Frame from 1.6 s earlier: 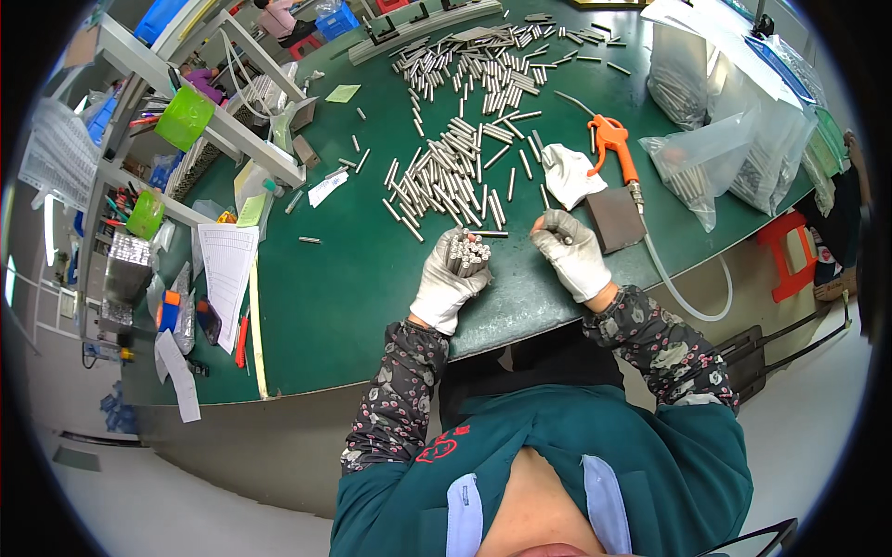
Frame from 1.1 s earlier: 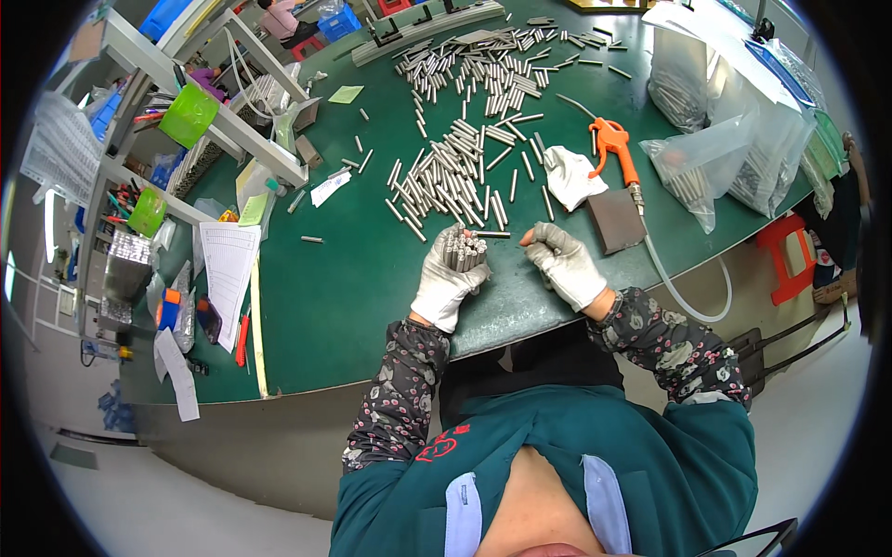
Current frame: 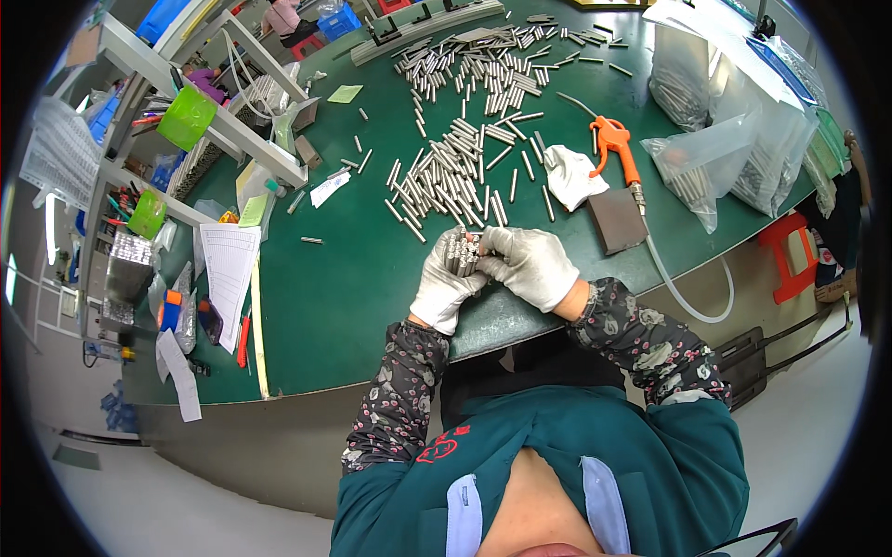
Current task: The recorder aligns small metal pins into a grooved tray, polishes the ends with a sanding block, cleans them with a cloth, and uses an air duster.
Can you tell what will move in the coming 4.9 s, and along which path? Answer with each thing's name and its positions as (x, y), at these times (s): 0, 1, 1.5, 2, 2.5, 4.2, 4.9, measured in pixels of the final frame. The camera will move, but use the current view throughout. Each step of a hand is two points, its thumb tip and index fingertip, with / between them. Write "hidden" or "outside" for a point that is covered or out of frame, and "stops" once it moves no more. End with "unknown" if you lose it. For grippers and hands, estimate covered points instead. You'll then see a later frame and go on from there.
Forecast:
left hand: (487, 280)/(468, 231) (493, 274)/(472, 230) (494, 277)/(477, 231) (501, 266)/(478, 227) (501, 270)/(480, 225) (496, 281)/(474, 230) (491, 272)/(471, 231)
right hand: (480, 262)/(485, 250) (513, 215)/(516, 215) (472, 243)/(479, 238) (465, 252)/(475, 242) (479, 241)/(483, 231) (527, 231)/(530, 230) (514, 244)/(515, 240)

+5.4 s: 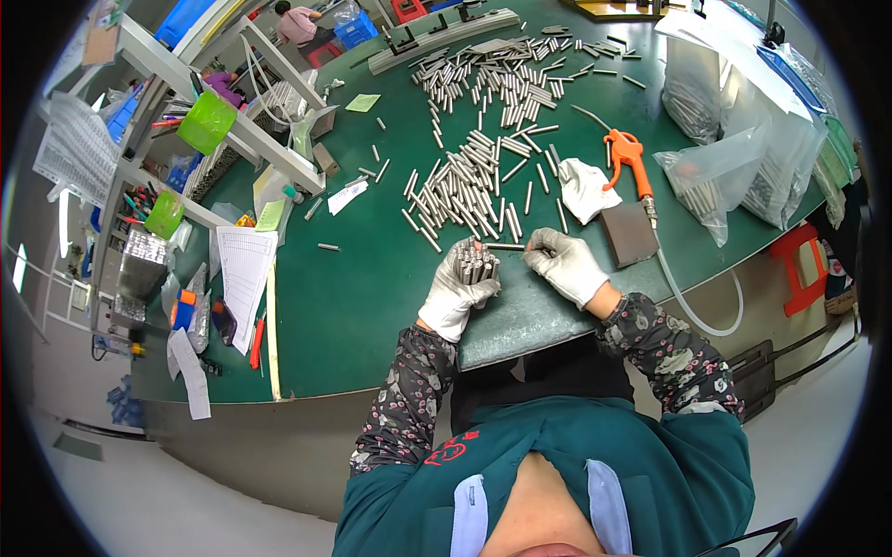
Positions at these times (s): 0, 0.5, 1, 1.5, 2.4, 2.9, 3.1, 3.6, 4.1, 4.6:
left hand: (500, 283)/(485, 250) (508, 299)/(498, 245) (513, 296)/(503, 244) (513, 298)/(504, 244) (506, 302)/(499, 245) (506, 297)/(497, 247) (503, 297)/(495, 248) (504, 297)/(496, 248) (504, 305)/(499, 248) (505, 303)/(495, 256)
right hand: (526, 258)/(528, 254) (504, 251)/(503, 243) (494, 259)/(494, 250) (495, 259)/(497, 249) (500, 254)/(491, 249) (498, 251)/(487, 249) (497, 250)/(486, 248) (495, 244)/(486, 239) (488, 241)/(483, 234) (530, 209)/(524, 215)

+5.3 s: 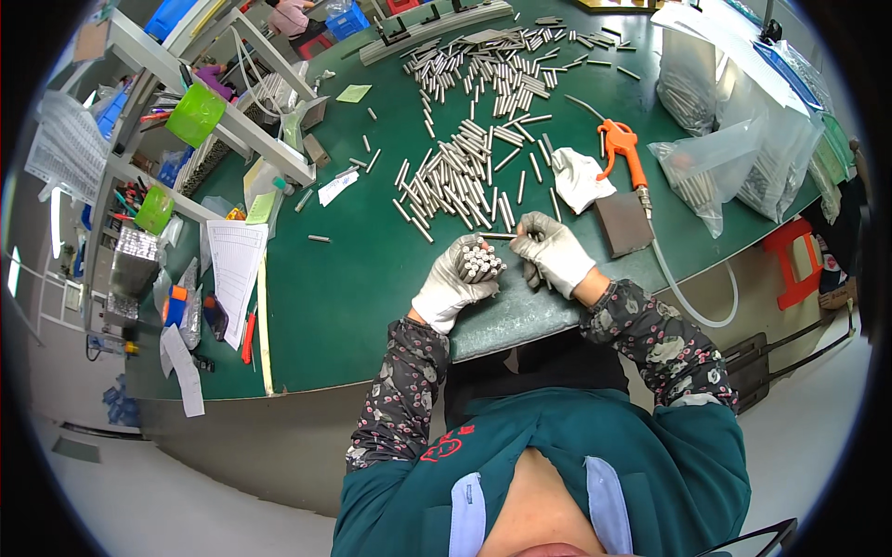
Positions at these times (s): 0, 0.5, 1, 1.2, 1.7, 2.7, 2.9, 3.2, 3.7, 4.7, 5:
right hand: (507, 245)/(514, 239) (497, 248)/(499, 249) (500, 259)/(493, 252) (496, 261)/(489, 252) (493, 258)/(488, 251) (493, 257)/(491, 248) (493, 255)/(489, 248) (488, 245)/(484, 239) (480, 250)/(479, 240) (519, 213)/(522, 220) (500, 240)/(502, 244)

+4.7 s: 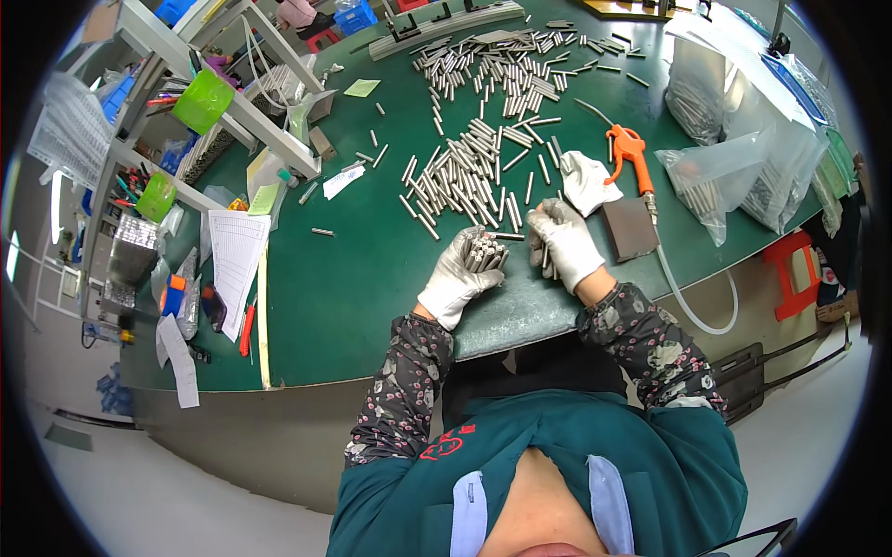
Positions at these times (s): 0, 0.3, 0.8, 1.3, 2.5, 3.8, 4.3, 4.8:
right hand: (527, 214)/(529, 221) (506, 240)/(508, 243) (492, 247)/(485, 240) (499, 254)/(489, 236) (496, 271)/(496, 260) (487, 266)/(489, 257) (496, 249)/(492, 243) (504, 243)/(502, 236)

